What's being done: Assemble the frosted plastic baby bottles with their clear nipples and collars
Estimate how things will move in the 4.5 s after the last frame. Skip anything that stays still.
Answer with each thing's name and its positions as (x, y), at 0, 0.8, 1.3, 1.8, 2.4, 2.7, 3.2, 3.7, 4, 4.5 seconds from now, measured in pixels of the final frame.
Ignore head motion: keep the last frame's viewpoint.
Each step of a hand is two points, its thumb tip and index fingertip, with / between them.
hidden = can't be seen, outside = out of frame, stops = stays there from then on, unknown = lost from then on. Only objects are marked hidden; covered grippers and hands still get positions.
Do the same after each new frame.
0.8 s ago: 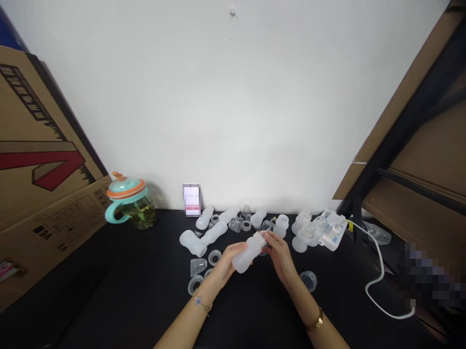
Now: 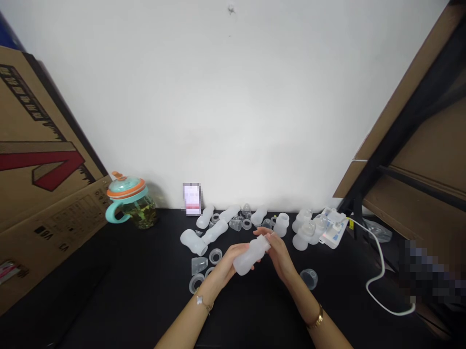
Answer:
frosted baby bottle with nipple and collar: (250, 255) (254, 260) (254, 260) (256, 259) (255, 259) (256, 259) (257, 259) (257, 261) (256, 264) (257, 265)
left hand: (250, 243)/(259, 249) (257, 252)/(262, 256) (260, 255)/(263, 251) (261, 257)/(264, 252) (262, 258)/(262, 253) (263, 262)/(261, 253) (263, 265)/(261, 247) (264, 263)/(262, 248) (261, 258)/(262, 252) (265, 262)/(263, 254)
right hand: (267, 233)/(259, 231) (266, 231)/(252, 236) (265, 231)/(254, 241) (264, 231)/(256, 243) (266, 230)/(257, 244) (268, 231)/(257, 245) (269, 231)/(259, 245) (269, 231)/(260, 242) (259, 239)/(258, 240) (260, 236)/(255, 242)

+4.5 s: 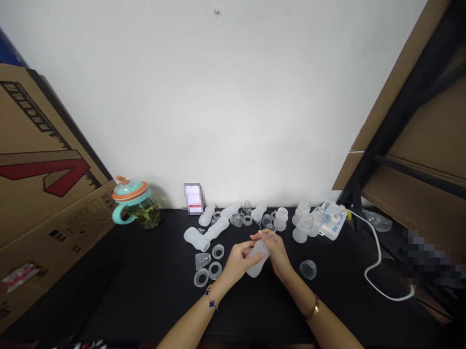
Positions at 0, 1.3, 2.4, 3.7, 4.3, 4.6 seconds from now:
frosted baby bottle with nipple and collar: (257, 258) (255, 239) (258, 242) (263, 239) stops
left hand: (264, 255)/(263, 248) (250, 237)/(249, 226) (245, 234)/(249, 228) (239, 234)/(238, 228) (207, 234)/(195, 244) (205, 262)/(199, 248)
right hand: (259, 231)/(255, 237) (262, 226)/(252, 228) (261, 227)/(251, 230) (265, 225)/(257, 227) stops

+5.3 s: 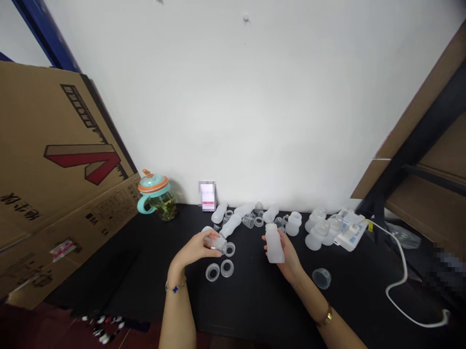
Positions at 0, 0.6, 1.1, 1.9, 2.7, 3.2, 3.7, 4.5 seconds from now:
frosted baby bottle with nipple and collar: (275, 243) (274, 243) (272, 246) (268, 251) (263, 254) (256, 252) (258, 253) (264, 252)
clear dome bottle cap: (219, 244) (242, 217) (246, 227) (243, 228) (242, 228) (240, 229) (240, 228) (248, 224)
left hand: (221, 254)/(219, 239) (239, 212)/(244, 215) (242, 224)/(251, 227) (239, 226)/(245, 228) (238, 221)/(241, 221) (237, 224)/(238, 224) (236, 223)/(238, 224) (246, 214)/(249, 215)
right hand: (277, 229)/(268, 230) (278, 226)/(267, 230) (271, 232)/(263, 233) (264, 240)/(262, 238) (256, 248)/(257, 240) (252, 256)/(253, 242) (250, 262)/(250, 245) (257, 246)/(257, 240)

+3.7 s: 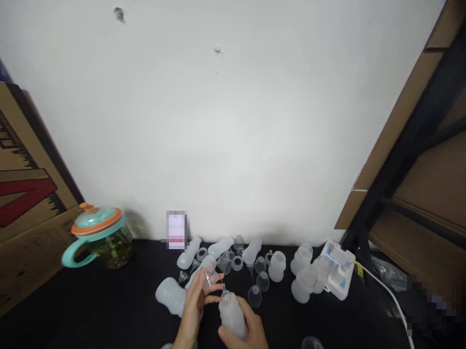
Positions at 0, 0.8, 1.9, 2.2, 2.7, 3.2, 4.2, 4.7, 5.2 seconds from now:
frosted baby bottle with nipple and collar: (233, 318) (241, 318) (233, 329) (240, 335) (246, 343) outside outside outside outside
clear dome bottle cap: (210, 280) (222, 268) (222, 280) (218, 286) (214, 283) (217, 283) (227, 298) (226, 299) (230, 308)
left hand: (207, 273)/(211, 270) (219, 260)/(225, 258) (218, 281)/(222, 276) (210, 284)/(217, 277) (206, 278)/(215, 275) (209, 277)/(219, 277) (218, 297)/(229, 286) (219, 301)/(228, 290) (224, 307)/(231, 294)
right hand: (221, 336)/(224, 304) (231, 311)/(233, 296) (220, 342)/(224, 311) (226, 335)/(231, 308) (233, 335)/(235, 313) unknown

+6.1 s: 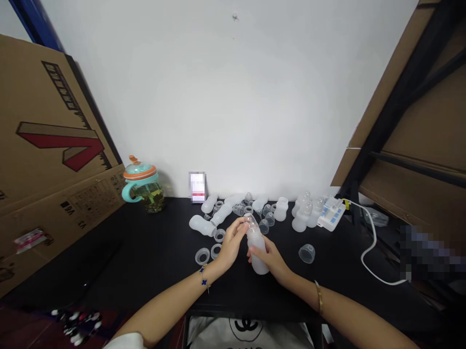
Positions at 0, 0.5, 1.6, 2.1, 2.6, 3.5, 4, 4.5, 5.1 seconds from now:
left hand: (248, 223)/(253, 221) (249, 222)/(254, 220) (250, 224)/(252, 222) (251, 224)/(254, 219) (251, 224)/(255, 219) (251, 224)/(254, 220) (250, 223)/(253, 218) (246, 232)/(252, 208) (245, 236)/(256, 215)

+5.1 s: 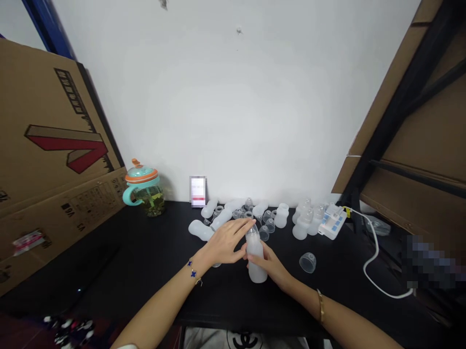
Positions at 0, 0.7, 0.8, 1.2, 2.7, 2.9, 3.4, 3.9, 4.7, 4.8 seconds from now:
frosted baby bottle with nipple and collar: (256, 259) (258, 255) (257, 255) (256, 257) (260, 258) (259, 261) (257, 263) (255, 261) (248, 269) (248, 269)
right hand: (248, 255)/(247, 249) (253, 251)/(252, 228) (253, 251)/(254, 226) (252, 255)/(254, 226) (254, 256)/(258, 228) (252, 259)/(255, 230) (250, 263)/(252, 232) (255, 251)/(253, 229) (262, 253)/(253, 231) (261, 253)/(253, 232)

